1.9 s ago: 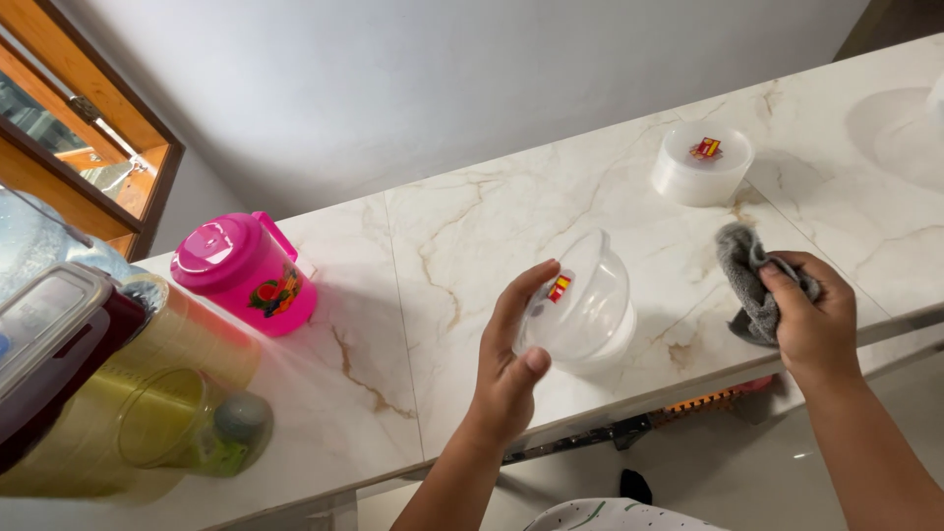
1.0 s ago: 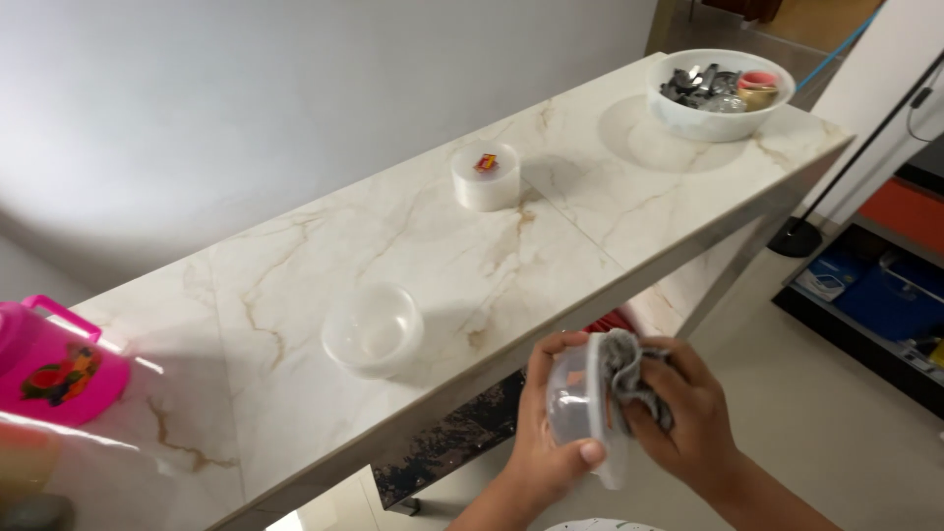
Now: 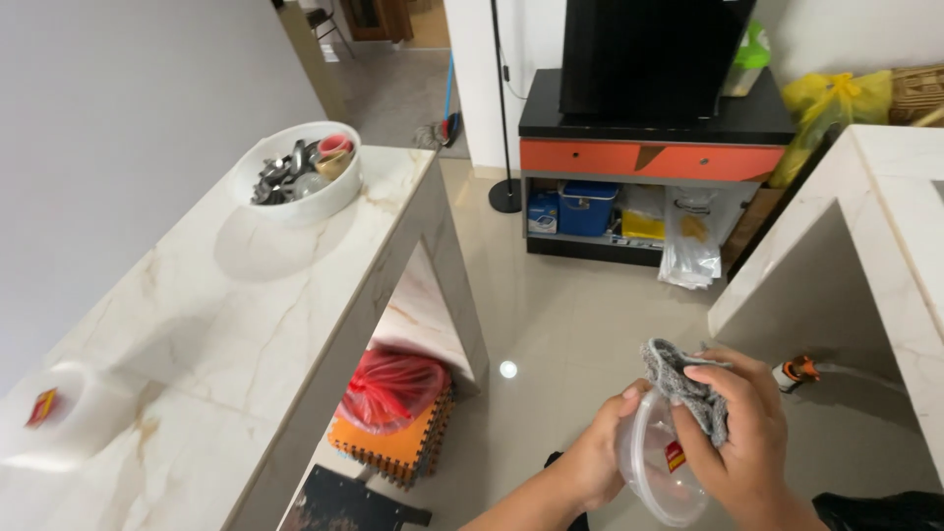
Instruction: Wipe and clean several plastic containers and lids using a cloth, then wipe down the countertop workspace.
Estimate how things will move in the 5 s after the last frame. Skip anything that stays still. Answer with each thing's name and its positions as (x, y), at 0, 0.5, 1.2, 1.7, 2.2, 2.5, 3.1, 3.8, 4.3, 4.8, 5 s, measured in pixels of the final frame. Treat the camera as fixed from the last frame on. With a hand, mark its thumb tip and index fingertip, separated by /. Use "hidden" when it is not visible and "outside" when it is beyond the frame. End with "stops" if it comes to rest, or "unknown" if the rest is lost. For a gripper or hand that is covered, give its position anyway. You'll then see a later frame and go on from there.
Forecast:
grey cloth: (687, 383) (693, 350) (778, 260) (868, 200) outside outside (932, 143) (822, 180) (771, 235) (587, 391) (415, 434)
clear lidded container with red label: (661, 457) (664, 309) (732, 250) (844, 160) outside outside outside (773, 163) (715, 233) (534, 471) outside
left hand: (631, 392)/(675, 390) (636, 275)/(670, 281) (706, 223)/(733, 231) (809, 146)/(828, 145) outside outside outside/(926, 91) (767, 166)/(720, 162) (687, 241)/(652, 218) outside/(443, 441) outside
right hand: (677, 409)/(690, 371) (674, 370)/(680, 353) (741, 269)/(751, 266) (846, 208)/(860, 205) outside outside outside/(926, 135) (817, 196)/(817, 177) (759, 261)/(767, 233) (591, 418)/(583, 386) (431, 450)/(404, 422)

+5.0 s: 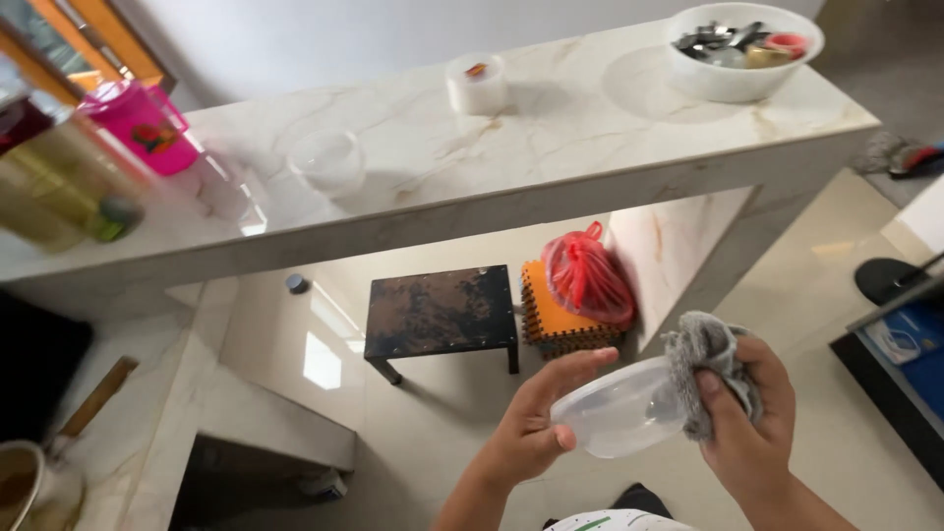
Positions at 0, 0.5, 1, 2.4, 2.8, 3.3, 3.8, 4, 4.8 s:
grey cloth: (708, 369) (436, 320) (488, 203) (451, 119) (437, 131) (426, 177) (440, 123) (396, 164) (402, 164)
clear lidded container with red label: (622, 409) (388, 271) (347, 179) (310, 108) stops
clear plastic bowl: (327, 162) (327, 162) (327, 162) (327, 162) (336, 92) (302, 85) (315, 93) (303, 86) (315, 94)
left hand: (575, 439)/(604, 358) (382, 317)/(417, 286) (344, 213)/(375, 186) (408, 173)/(391, 108) (399, 177)/(353, 102) (383, 175)/(330, 93) (363, 140)/(393, 129) (361, 137)/(377, 122) (363, 143)/(387, 133)
right hand: (700, 387)/(716, 356) (426, 343)/(426, 330) (485, 213)/(491, 192) (451, 109)/(453, 100) (425, 143)/(431, 120) (416, 160)/(422, 183) (450, 139)/(444, 112) (407, 185)/(387, 164) (403, 183)/(400, 153)

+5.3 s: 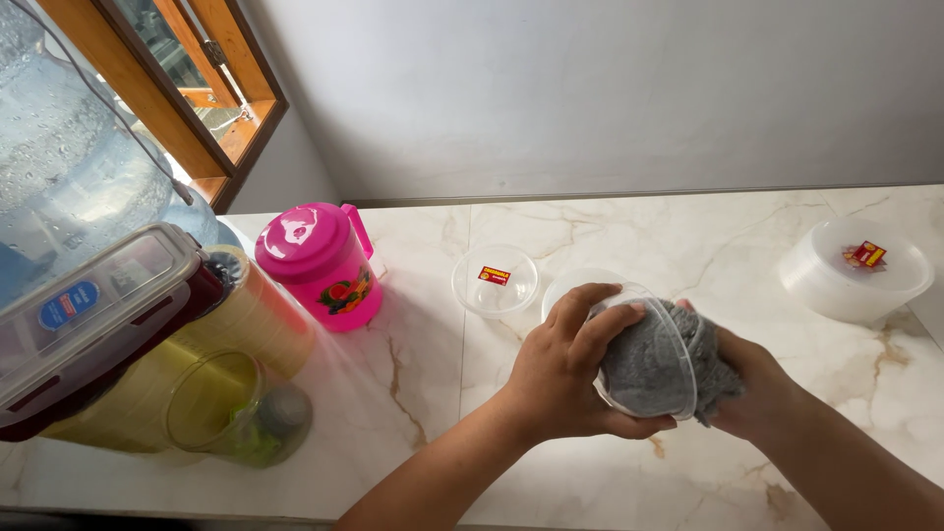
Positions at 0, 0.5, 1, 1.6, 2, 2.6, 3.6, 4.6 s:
grey cloth: (664, 361) (683, 347) (723, 258) (650, 342) (609, 366) (694, 281) (754, 251) (643, 330)
clear plastic bowl: (646, 358) (639, 350) (612, 324) (618, 340) (583, 302) (486, 228) (429, 345) (429, 345)
clear plastic bowl: hidden hidden hidden hidden hidden (582, 312) (582, 312) (633, 344)
left hand: (664, 417)/(637, 306) (664, 441)/(642, 301) (626, 353)/(586, 300) (553, 366)/(614, 329) (525, 292)/(541, 295) (496, 262)/(493, 253) (574, 342)/(535, 288) (618, 339)/(647, 329)
right hand: (682, 331)/(630, 346) (702, 373)/(650, 320) (687, 302)/(733, 221) (606, 384)/(629, 360) (580, 413)/(589, 415) (716, 288)/(713, 250) (784, 244)/(777, 224) (627, 365)/(626, 330)

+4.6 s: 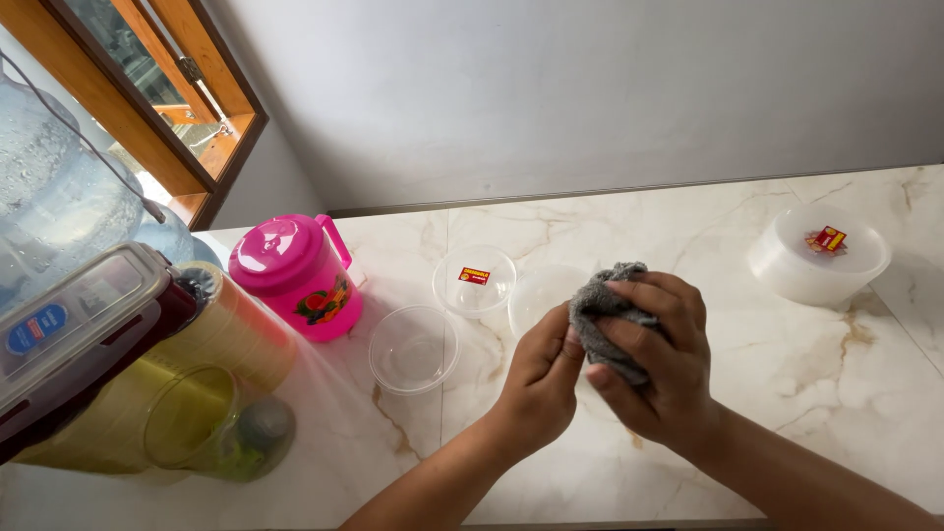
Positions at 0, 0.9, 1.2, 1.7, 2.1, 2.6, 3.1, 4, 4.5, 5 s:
grey cloth: (611, 322) (637, 308) (653, 280) (681, 272) (604, 331) (627, 324) (649, 287) (667, 275) (682, 253) (704, 223)
clear plastic bowl: (602, 336) (620, 299) (613, 316) (599, 322) (591, 331) (557, 312) (398, 314) (422, 352) stops
clear plastic bowl: hidden hidden hidden hidden hidden hidden (563, 307) (563, 307) (569, 303) (665, 279)
left hand: (587, 332)/(615, 320) (617, 362)/(639, 333) (608, 369)/(627, 355) (619, 393)/(566, 269) (606, 372)/(586, 268) (581, 363)/(548, 258) (424, 339)/(391, 272) (475, 339)/(436, 287) (580, 352)/(578, 344) (655, 255)/(685, 258)
right hand: (596, 356)/(595, 323) (675, 249)/(619, 299) (658, 290)/(641, 245) (709, 275)/(675, 246) (629, 342)/(606, 301) (632, 341)/(621, 309) (650, 291)/(650, 257) (665, 279)/(669, 245) (682, 253)/(686, 224) (701, 242)/(699, 220)

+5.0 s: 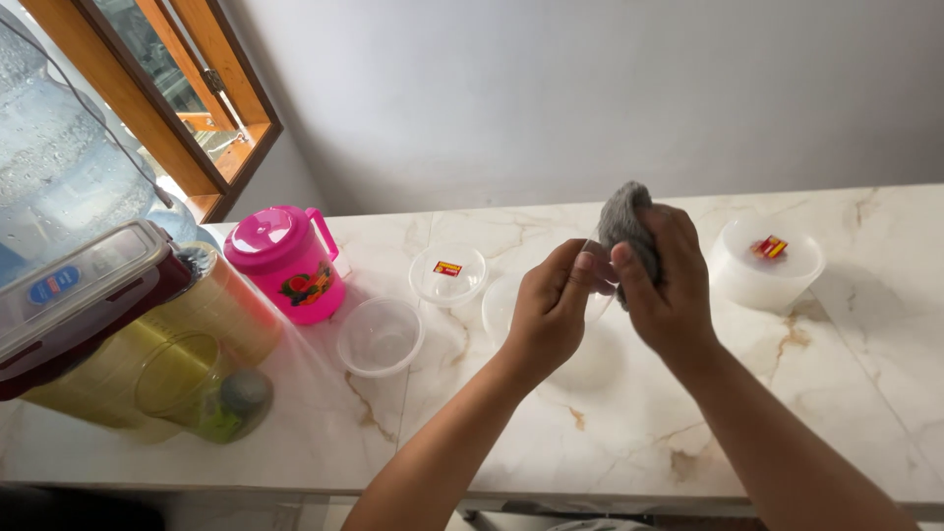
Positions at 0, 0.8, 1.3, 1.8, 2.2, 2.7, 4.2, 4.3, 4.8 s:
grey cloth: (627, 229) (652, 298) (719, 268) (714, 262) (676, 337) (659, 351) (699, 256) stops
clear plastic bowl: (602, 280) (617, 253) (671, 299) (641, 291) (639, 328) (651, 288) (365, 331) (379, 328) (537, 367)
left hand: (585, 256)/(614, 260) (567, 243)/(598, 237) (642, 272)/(659, 297) (609, 260)/(622, 284) (608, 255)/(617, 275) (644, 280)/(650, 237) (402, 361)/(334, 330) (409, 359)/(351, 330) (558, 422)/(503, 320)
right hand: (622, 245)/(625, 227) (627, 327)/(635, 318) (724, 271)/(711, 263) (702, 274)/(728, 248) (674, 322)/(642, 292) (662, 328)/(626, 307) (694, 248)/(709, 225) (691, 251)/(703, 229) (690, 250)/(693, 228)

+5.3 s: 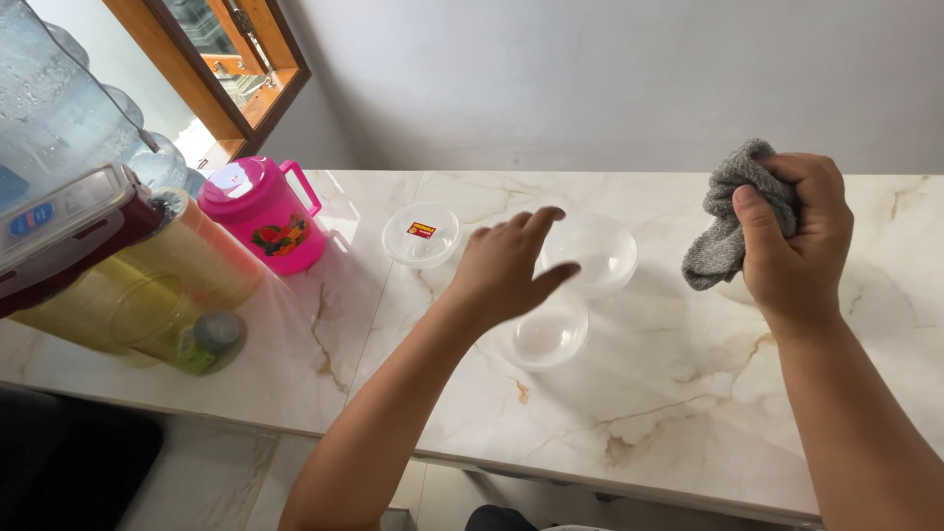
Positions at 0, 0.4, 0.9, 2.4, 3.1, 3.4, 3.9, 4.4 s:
grey cloth: (737, 214) (731, 215) (681, 231) (699, 229) (696, 229) (697, 233) (650, 280) (722, 222)
clear plastic bowl: (593, 255) (597, 239) (666, 243) (561, 319) stops
clear plastic bowl: hidden hidden (577, 253) (577, 253) (669, 253) (737, 236) (680, 207) (587, 200)
left hand: (571, 274)/(552, 220) (558, 210)/(546, 225) (672, 237)/(650, 203) (562, 227)/(549, 210) (585, 217)/(575, 221) (628, 190)/(612, 180) (658, 220)/(672, 161) (614, 203)/(634, 172)
right hand: (745, 195)/(753, 173) (725, 206)/(737, 185) (657, 231)/(671, 212) (695, 217)/(699, 197) (684, 218)/(690, 200) (694, 209)/(701, 194) (640, 258)/(622, 252) (731, 207)/(737, 186)

